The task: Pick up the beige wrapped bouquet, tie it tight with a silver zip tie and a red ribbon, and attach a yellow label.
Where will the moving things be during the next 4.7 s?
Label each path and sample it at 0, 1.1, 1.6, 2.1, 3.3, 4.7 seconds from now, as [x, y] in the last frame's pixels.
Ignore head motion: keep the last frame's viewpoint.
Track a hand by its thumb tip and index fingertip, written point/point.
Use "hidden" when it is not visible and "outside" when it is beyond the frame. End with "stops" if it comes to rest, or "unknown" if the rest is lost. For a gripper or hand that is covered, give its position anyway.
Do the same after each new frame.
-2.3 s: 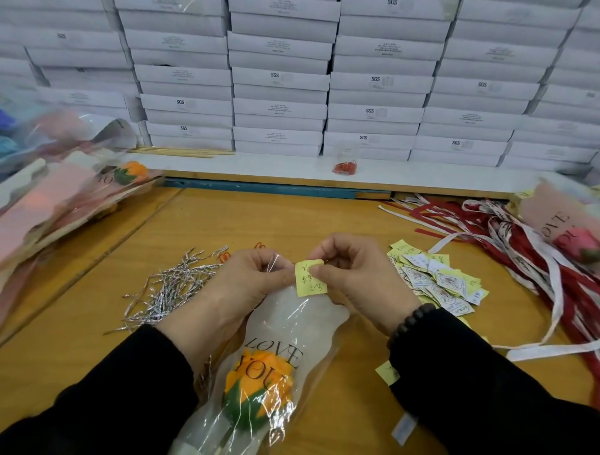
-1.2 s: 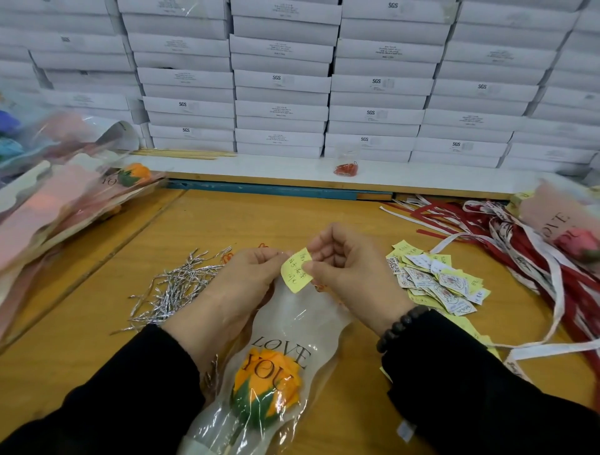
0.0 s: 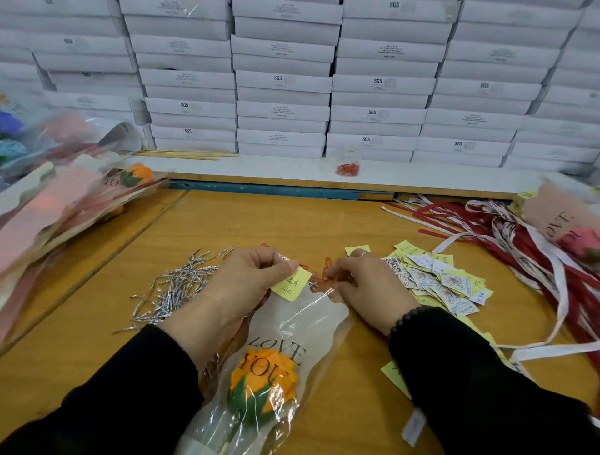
beige wrapped bouquet with orange rose: [262, 380] [264, 380] [266, 382] [266, 383] [265, 381] [289, 376]
yellow label: [292, 283] [295, 286] [299, 286] [301, 288] [300, 290] [320, 263]
red paper clip: hidden [341, 246] [321, 263] [330, 255] [311, 273] [327, 259]
left hand: [299, 262]/[297, 278] [303, 263]/[300, 278] [307, 266]/[306, 280] [310, 268]/[305, 282] [309, 268]/[310, 281] [305, 273]/[302, 285]
right hand: [335, 277]/[321, 270] [340, 247]/[329, 232] [320, 257]/[318, 253] [331, 247]/[317, 248] [308, 261]/[318, 260] [330, 255]/[327, 251]

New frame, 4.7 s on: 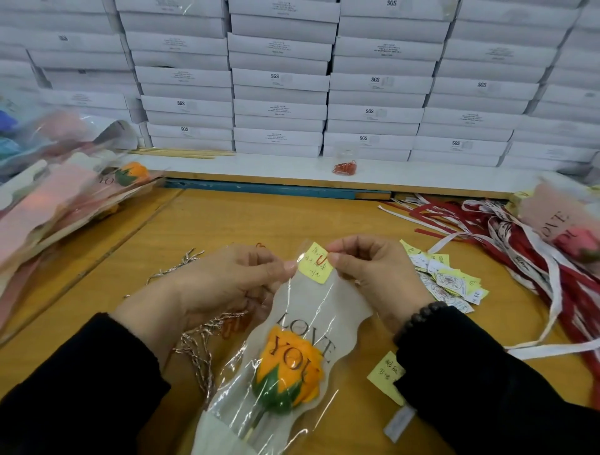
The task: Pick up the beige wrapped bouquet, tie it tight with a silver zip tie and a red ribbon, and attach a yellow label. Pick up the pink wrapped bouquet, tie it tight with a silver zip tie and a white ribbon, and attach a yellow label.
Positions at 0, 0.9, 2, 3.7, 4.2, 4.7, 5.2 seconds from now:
beige wrapped bouquet with orange rose: [284, 375] [265, 287] [466, 187] outside stops
yellow label: [316, 263] [265, 184] [344, 110] outside stops
red paper clip: [322, 259] [264, 182] hidden hidden hidden hidden hidden
pink wrapped bouquet with orange rose: [34, 207] [34, 207] [34, 207] [34, 207] [129, 202] [187, 199] [286, 261]
left hand: [298, 273]/[296, 285] [264, 243]/[266, 243] [252, 220]/[252, 221] unknown
right hand: [324, 255]/[321, 251] [291, 269]/[298, 290] [464, 204]/[479, 209] unknown

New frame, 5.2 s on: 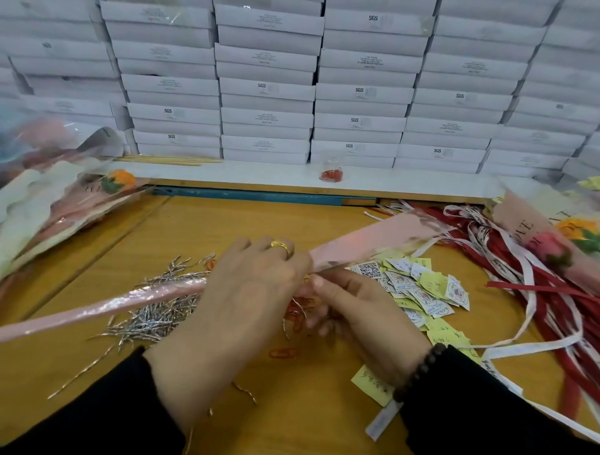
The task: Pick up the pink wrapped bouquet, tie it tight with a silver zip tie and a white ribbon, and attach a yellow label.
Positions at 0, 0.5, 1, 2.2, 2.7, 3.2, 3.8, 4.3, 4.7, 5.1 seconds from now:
pink wrapped bouquet with orange rose: [272, 267] [290, 278] [298, 271] [314, 300] [313, 299] [312, 299] [310, 298] [305, 295] stops
left hand: [284, 286]/[292, 281] [305, 314]/[321, 274] [286, 261]/[287, 263] [314, 303]/[307, 313] [310, 299]/[306, 304] [309, 305]/[304, 302] [308, 300]/[308, 307] [300, 300]/[301, 301] [298, 292]/[297, 295] [300, 293]/[297, 298]
right hand: [303, 279]/[296, 274] [326, 253]/[301, 273] [386, 231]/[362, 244] [314, 291]/[314, 288] [312, 292]/[312, 288] [310, 294]/[305, 289] [307, 298]/[302, 292] [309, 293]/[309, 292] [308, 300]/[309, 301] [307, 300]/[310, 303]

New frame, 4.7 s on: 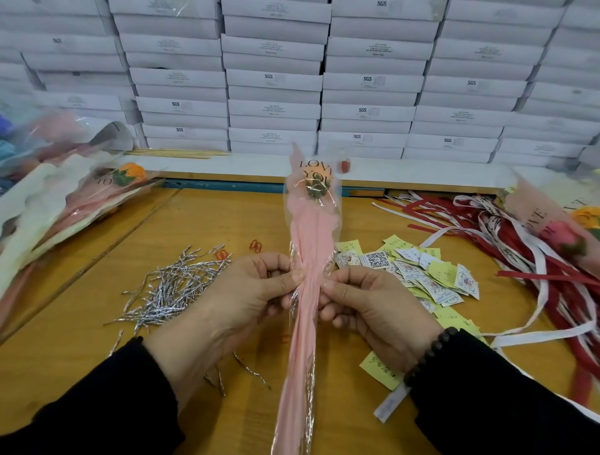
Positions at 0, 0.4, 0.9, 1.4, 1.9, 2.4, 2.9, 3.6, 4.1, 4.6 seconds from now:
pink wrapped bouquet with orange rose: [311, 280] [312, 284] [313, 287] [315, 285] [314, 285] [302, 280] [269, 273] [274, 273] [305, 283] [311, 283]
silver twist tie: [250, 371] [250, 371] [250, 371] [250, 371] [250, 371] [250, 371] [269, 356] [290, 339] [314, 271] [315, 273]
left hand: [307, 279]/[306, 282] [309, 281]/[306, 285] [315, 288]/[309, 287] [316, 285]/[311, 286] [319, 281]/[312, 284] [309, 276]/[303, 273] [279, 254]/[270, 251] [286, 259]/[283, 253] [312, 271]/[307, 272] [320, 272]/[319, 280]
right hand: [316, 287]/[317, 289] [316, 287]/[318, 290] [313, 289]/[315, 290] [309, 286]/[317, 289] [313, 282]/[312, 292] [313, 284]/[300, 287] [216, 389]/[217, 330] [303, 330]/[294, 334] [318, 271]/[313, 277] [315, 276]/[315, 281]

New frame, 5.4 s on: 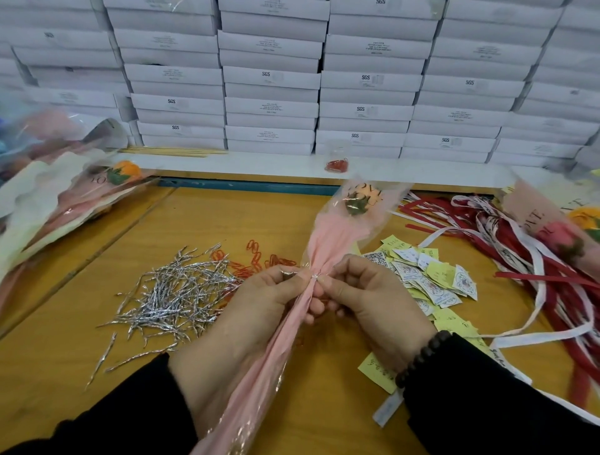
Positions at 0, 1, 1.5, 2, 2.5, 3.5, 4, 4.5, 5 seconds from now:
left hand: [314, 273]/[318, 279] [312, 259]/[322, 299] [316, 262]/[332, 275] [320, 271]/[328, 271] [306, 265]/[315, 272] [308, 266]/[312, 270] [318, 268]/[321, 269] [312, 271]/[316, 274] [309, 271]/[310, 276]
right hand: [313, 282]/[319, 282] [313, 277]/[319, 276] [315, 272]/[320, 277] [315, 277]/[317, 285] [309, 291]/[307, 280] [307, 289]/[305, 276] [315, 279]/[326, 268] [313, 279]/[310, 284] [299, 292]/[302, 293]

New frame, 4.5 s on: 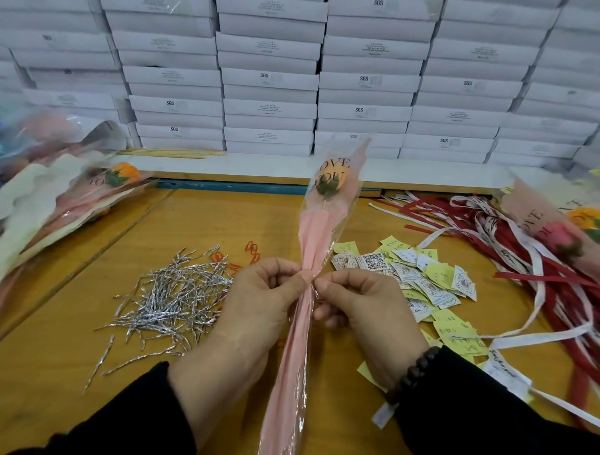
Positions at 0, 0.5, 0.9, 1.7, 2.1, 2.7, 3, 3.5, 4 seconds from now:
pink wrapped bouquet with orange rose: [307, 283] [304, 287] [307, 288] [289, 285] [293, 285] [289, 282] [307, 282] [286, 278] [290, 276]
silver twist tie: [310, 281] [306, 283] [310, 283] [294, 274] [297, 274] [292, 271] [309, 272] [288, 265] hidden
white ribbon: [529, 340] [529, 340] [529, 340] [529, 340] [529, 340] [451, 273] [360, 295] [330, 280] [321, 272]
left hand: [311, 272]/[314, 276] [308, 273]/[309, 277] [312, 277]/[311, 279] [294, 266]/[296, 270] [299, 268]/[299, 272] [295, 263]/[297, 268] [313, 267]/[316, 270] [289, 259]/[290, 263] [291, 254]/[292, 259]
right hand: [312, 281]/[308, 286] [297, 293]/[300, 295] [301, 294]/[300, 296] [537, 244]/[519, 242] [505, 300]/[549, 307] [427, 225]/[424, 234] [325, 275]/[321, 279] [327, 283]/[325, 292] [338, 281]/[335, 293]

